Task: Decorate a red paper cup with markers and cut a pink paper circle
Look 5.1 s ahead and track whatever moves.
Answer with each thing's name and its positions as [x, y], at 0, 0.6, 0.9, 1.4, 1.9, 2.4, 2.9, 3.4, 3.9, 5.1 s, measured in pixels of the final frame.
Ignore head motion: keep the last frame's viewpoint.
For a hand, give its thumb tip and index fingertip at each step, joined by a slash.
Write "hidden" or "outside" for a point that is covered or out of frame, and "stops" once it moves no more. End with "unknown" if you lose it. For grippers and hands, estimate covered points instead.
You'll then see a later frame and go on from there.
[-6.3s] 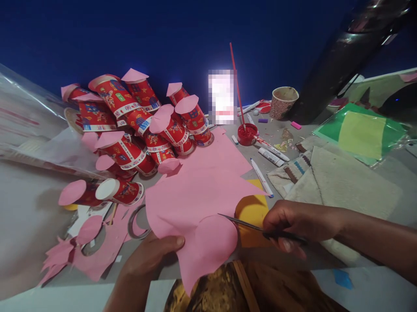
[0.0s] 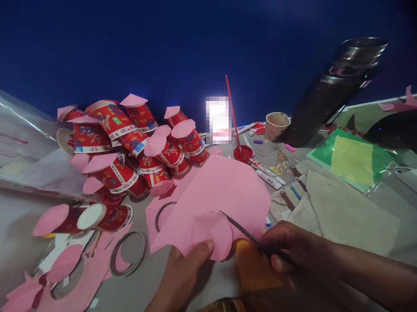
black-handled scissors: [255, 242] [255, 244] [256, 245] [257, 247] [258, 249] [260, 253] [261, 255] [262, 253] [267, 243] [250, 231]
pink paper sheet: [222, 195] [223, 195] [227, 199] [231, 203] [234, 207] [237, 212] [242, 216] [233, 205] [224, 194] [209, 206]
pink paper circle: [212, 235] [209, 239] [211, 241] [212, 245] [211, 250] [211, 255] [212, 258] [206, 237] [201, 219] [193, 211]
left hand: [213, 238]/[210, 241] [210, 242]/[205, 248] [210, 246]/[212, 252] [211, 249]/[211, 253] unknown
right hand: [259, 266]/[275, 271] [263, 267]/[276, 273] [263, 266]/[275, 273] [263, 272]/[277, 275] [267, 270]/[279, 277] [270, 277]/[286, 282] [270, 278]/[286, 279] [274, 279]/[288, 284] [287, 286]/[292, 279] [276, 252]/[282, 258]

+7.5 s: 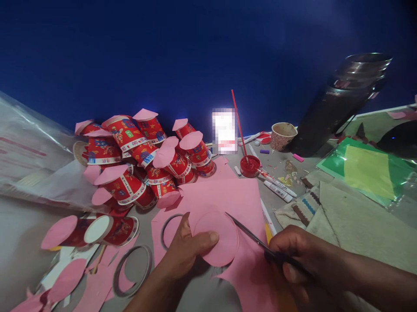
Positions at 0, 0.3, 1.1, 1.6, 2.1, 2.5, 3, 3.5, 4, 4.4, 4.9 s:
pink paper sheet: [237, 225] [237, 225] [244, 228] [242, 226] [244, 222] [245, 221] [246, 221] [246, 222] [245, 222] stops
pink paper circle: [216, 239] [216, 240] [218, 241] [215, 233] [216, 225] [216, 226] [217, 226] [217, 227] [217, 228] [218, 230] [218, 231]
left hand: [216, 230]/[206, 210] [216, 231]/[205, 213] [215, 234]/[203, 204] [216, 227]/[211, 219] [221, 215]/[220, 217] [219, 217]/[221, 218] [220, 217]/[218, 224] [221, 218]/[219, 223] [220, 218]/[218, 214] [221, 220]/[220, 223] [221, 220]/[221, 225]
right hand: [278, 282]/[294, 277] [271, 277]/[291, 279] [273, 282]/[291, 281] [271, 276]/[288, 277] [280, 268]/[281, 271] [281, 266]/[283, 273] [279, 268]/[285, 273] [286, 267]/[288, 278] [280, 270]/[290, 278] [275, 271]/[283, 274] [270, 265]/[291, 274]

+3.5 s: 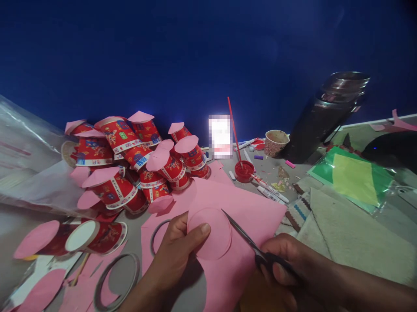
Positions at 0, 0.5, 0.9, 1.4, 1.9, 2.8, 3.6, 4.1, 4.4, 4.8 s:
pink paper sheet: [238, 228] [238, 229] [239, 229] [240, 231] [242, 236] [243, 239] [245, 234] [243, 241] stops
pink paper circle: [210, 233] [209, 234] [211, 236] [210, 238] [214, 244] [213, 245] [208, 237] [206, 237] [207, 238] [206, 245]
left hand: [213, 224]/[212, 230] [212, 224]/[211, 220] [214, 226]/[213, 230] [214, 226]/[214, 231] [216, 233]/[214, 236] [215, 234]/[213, 237] [211, 223]/[212, 218] [207, 211]/[197, 233] [208, 212]/[198, 231] [210, 215]/[195, 234]
right hand: [277, 275]/[279, 286] [271, 278]/[282, 286] [267, 279]/[275, 283] [262, 273]/[282, 283] [265, 279]/[281, 282] [270, 281]/[285, 286] [262, 279]/[281, 280] [257, 278]/[276, 283] [257, 282]/[274, 286] [258, 285]/[280, 290]

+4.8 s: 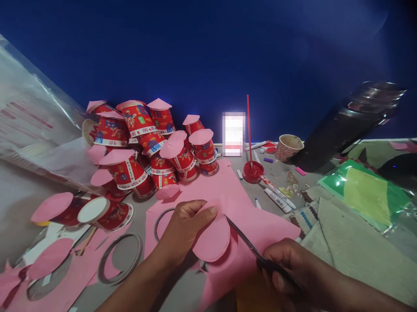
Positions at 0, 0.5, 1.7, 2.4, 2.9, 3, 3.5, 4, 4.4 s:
black-handled scissors: [258, 255] [258, 255] [259, 259] [260, 255] [260, 257] [260, 258] [260, 260] [259, 261] [260, 266]
pink paper sheet: [248, 239] [248, 241] [249, 247] [251, 241] [250, 244] [250, 245] [249, 246] [248, 250] [247, 253]
pink paper circle: [212, 236] [212, 238] [211, 243] [214, 237] [214, 240] [214, 240] [213, 245] [213, 251] [212, 256]
left hand: [219, 207]/[201, 224] [219, 206]/[199, 223] [220, 215]/[195, 229] [222, 216]/[215, 225] [223, 218]/[209, 231] [222, 219]/[207, 231] [223, 225]/[205, 233] [226, 231]/[200, 238] [225, 238]/[202, 244]
right hand: [261, 281]/[280, 290] [258, 283]/[279, 288] [259, 290]/[283, 295] [262, 282]/[284, 285] [262, 284]/[281, 290] [264, 286]/[284, 289] [263, 291]/[288, 292] [271, 297]/[289, 296] [277, 302]/[289, 298]

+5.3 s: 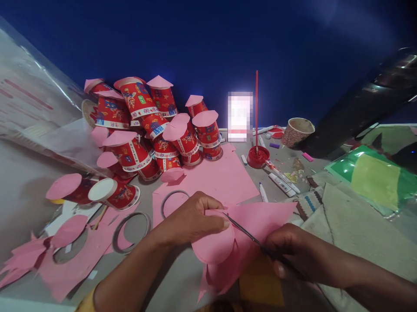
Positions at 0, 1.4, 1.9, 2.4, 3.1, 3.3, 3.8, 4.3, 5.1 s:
black-handled scissors: [261, 245] [260, 243] [260, 244] [260, 247] [297, 203] [296, 201] [287, 196] [280, 237] [284, 195]
pink paper sheet: [248, 232] [246, 233] [246, 233] [246, 229] [237, 218] [237, 218] [237, 218] [207, 182] [219, 176]
pink paper circle: [213, 237] [214, 235] [212, 238] [212, 245] [199, 214] [216, 217] outside [204, 252] [185, 270]
left hand: [227, 225]/[205, 227] [225, 222]/[217, 229] [223, 226]/[209, 228] [223, 234]/[210, 235] [216, 189]/[209, 204] [236, 202]/[231, 216] outside [203, 225]/[204, 237] [172, 248]/[168, 248]
right hand: [276, 273]/[289, 274] [278, 269]/[285, 273] [283, 271]/[287, 275] [274, 273]/[286, 277] [307, 223]/[284, 226] [302, 217]/[281, 215] [278, 205]/[277, 207] [291, 273]/[276, 258] [286, 203]/[276, 211]

